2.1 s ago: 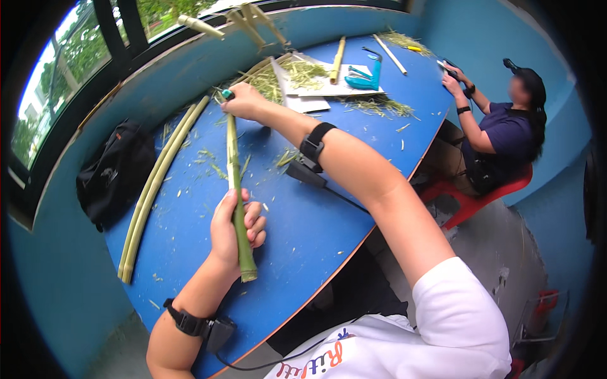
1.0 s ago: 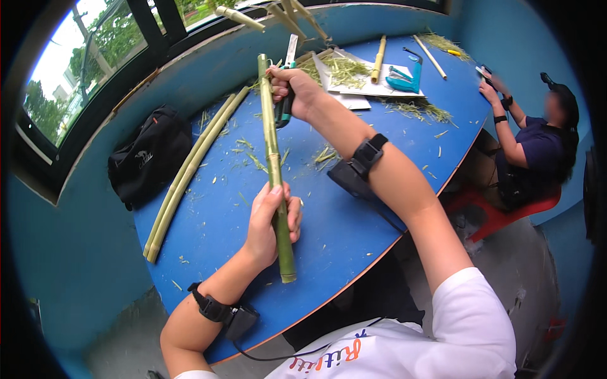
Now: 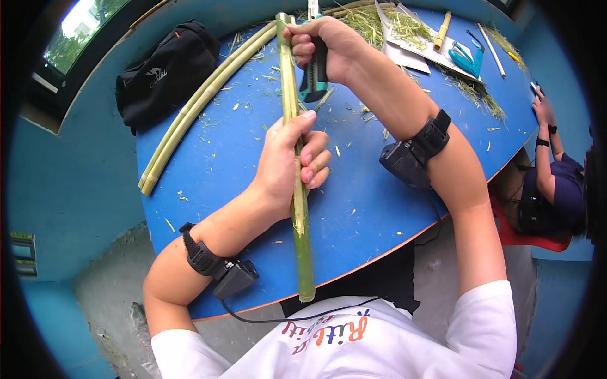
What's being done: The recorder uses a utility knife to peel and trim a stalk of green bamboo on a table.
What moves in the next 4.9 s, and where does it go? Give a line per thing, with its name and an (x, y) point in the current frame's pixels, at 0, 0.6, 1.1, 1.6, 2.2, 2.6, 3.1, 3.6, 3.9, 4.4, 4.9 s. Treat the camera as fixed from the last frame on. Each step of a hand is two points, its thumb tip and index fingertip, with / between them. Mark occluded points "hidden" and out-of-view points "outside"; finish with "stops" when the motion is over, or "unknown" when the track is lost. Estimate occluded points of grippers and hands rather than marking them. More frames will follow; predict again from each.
partly peeled green bamboo stalk: (297, 154) (291, 155) (290, 152) (289, 156) (297, 171) (303, 178) (287, 162) (294, 167) (301, 168) (293, 155) (296, 144)
teal and black utility knife: (315, 52) (329, 16) (327, 24) (314, 48) (311, 65) (317, 69) (312, 60) (315, 67) (335, 59) (360, 59) (334, 62)
left hand: (310, 111)/(307, 136) (289, 110)/(304, 136) (288, 107)/(305, 123) (288, 104)/(302, 117) (300, 106)/(300, 120) (316, 108)/(315, 120) (304, 105)/(298, 116) (309, 105)/(309, 114) (320, 109)/(322, 119) (297, 105)/(314, 117) (282, 99)/(307, 97)
right hand: (289, 30)/(286, 37) (332, 13)/(347, 19) (322, 42)/(333, 36) (303, 62)/(327, 55) (312, 76)/(324, 68) (331, 73)/(337, 70) (314, 68)/(314, 64) (327, 75)/(328, 72) (330, 74)/(349, 71) (347, 72)/(367, 66) (318, 75)/(346, 75)

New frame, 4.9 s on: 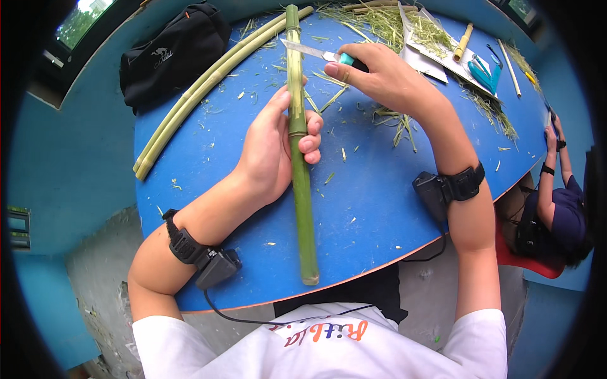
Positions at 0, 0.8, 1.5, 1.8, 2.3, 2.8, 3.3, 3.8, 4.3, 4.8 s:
partly peeled green bamboo stalk: (298, 140) (295, 131) (291, 129) (296, 125) (282, 124) (289, 130) (287, 138) (268, 127) (274, 134) (286, 128)
teal and black utility knife: (346, 60) (333, 81) (333, 87) (337, 57) (318, 79) (332, 70) (331, 58) (305, 65) (309, 71) (323, 78)
left hand: (288, 92)/(314, 93) (298, 96)/(315, 98) (307, 100)/(302, 113) (312, 108)/(309, 120) (291, 97)/(302, 107) (301, 98)/(305, 110) (312, 103)/(311, 110) (287, 107)/(293, 109) (292, 119)/(296, 117) (306, 109)/(297, 116)
right hand: (329, 72)/(357, 74) (319, 87)/(344, 88) (317, 97)/(344, 97) (321, 68)/(349, 74) (305, 88)/(329, 89) (316, 76)/(346, 83) (336, 42)/(371, 56) (289, 80)/(316, 84) (292, 77)/(324, 81) (307, 88)/(337, 90)

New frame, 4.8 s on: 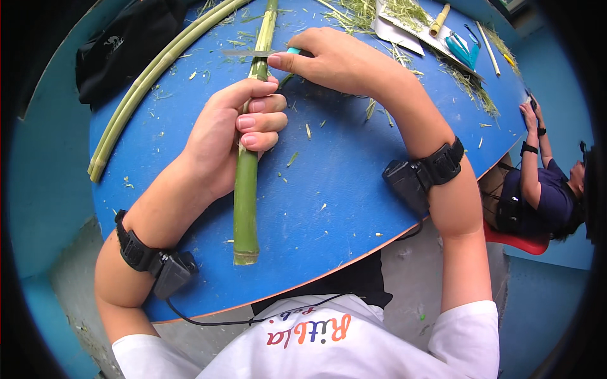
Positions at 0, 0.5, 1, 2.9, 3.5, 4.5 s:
partly peeled green bamboo stalk: (252, 106) (255, 110) (235, 105) (230, 83) (221, 98) (221, 93)
teal and black utility knife: (293, 52) (304, 44) (285, 50) (275, 30) (245, 81) (246, 72)
left hand: (275, 83)/(264, 92) (275, 83)/(272, 88) (254, 77)/(255, 81) (242, 109)/(243, 98) (238, 101)/(239, 92) (238, 99)/(237, 91)
right hand: (275, 63)/(308, 64) (286, 53)/(328, 58) (286, 72)/(297, 66) (282, 46)/(287, 42) (268, 92)/(271, 88) (265, 86)/(268, 80)

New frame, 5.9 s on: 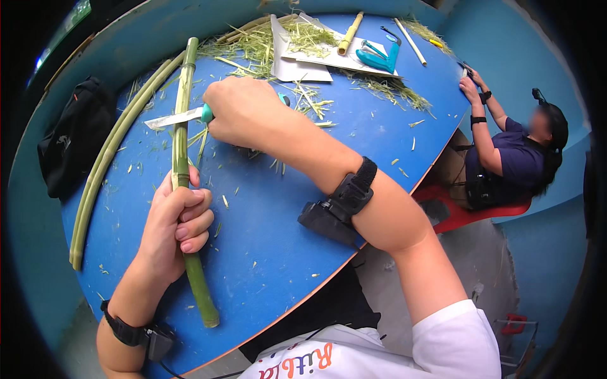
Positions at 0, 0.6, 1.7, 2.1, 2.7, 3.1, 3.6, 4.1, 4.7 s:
partly peeled green bamboo stalk: (180, 178) (178, 184) (202, 188) (193, 183) (200, 186) (216, 178) (196, 177) (185, 169) (200, 181)
teal and black utility knife: (209, 113) (214, 117) (249, 65) (233, 65) (239, 58) (289, 42) (259, 59) (225, 131) (230, 139)
left hand: (204, 189)/(200, 178) (196, 182)/(194, 175) (227, 197)/(223, 188) (217, 188)/(215, 179) (224, 202)/(221, 189) (234, 198)/(231, 190) (206, 178)/(212, 170) (190, 157)/(211, 157) (223, 169)/(217, 172)
right hand: (224, 119)/(227, 117) (230, 117)/(234, 113) (243, 75)/(250, 70) (219, 74)/(229, 61) (229, 67)/(228, 56) (265, 36)/(258, 41) (237, 62)/(239, 61) (214, 143)/(231, 133) (234, 146)/(240, 140)

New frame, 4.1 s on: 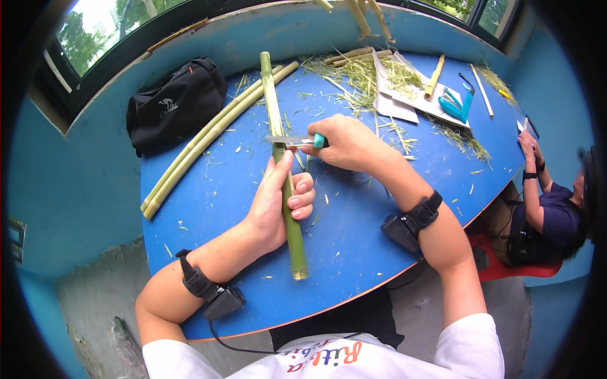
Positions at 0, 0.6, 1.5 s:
partly peeled green bamboo stalk: (283, 163) (294, 176) (299, 168)
teal and black utility knife: (319, 141) (321, 149) (310, 124)
left hand: (290, 154)/(307, 159) (317, 172)/(311, 173) (320, 167)/(310, 170)
right hand: (308, 149)/(323, 144) (324, 156)/(329, 152) (324, 130)/(327, 128)

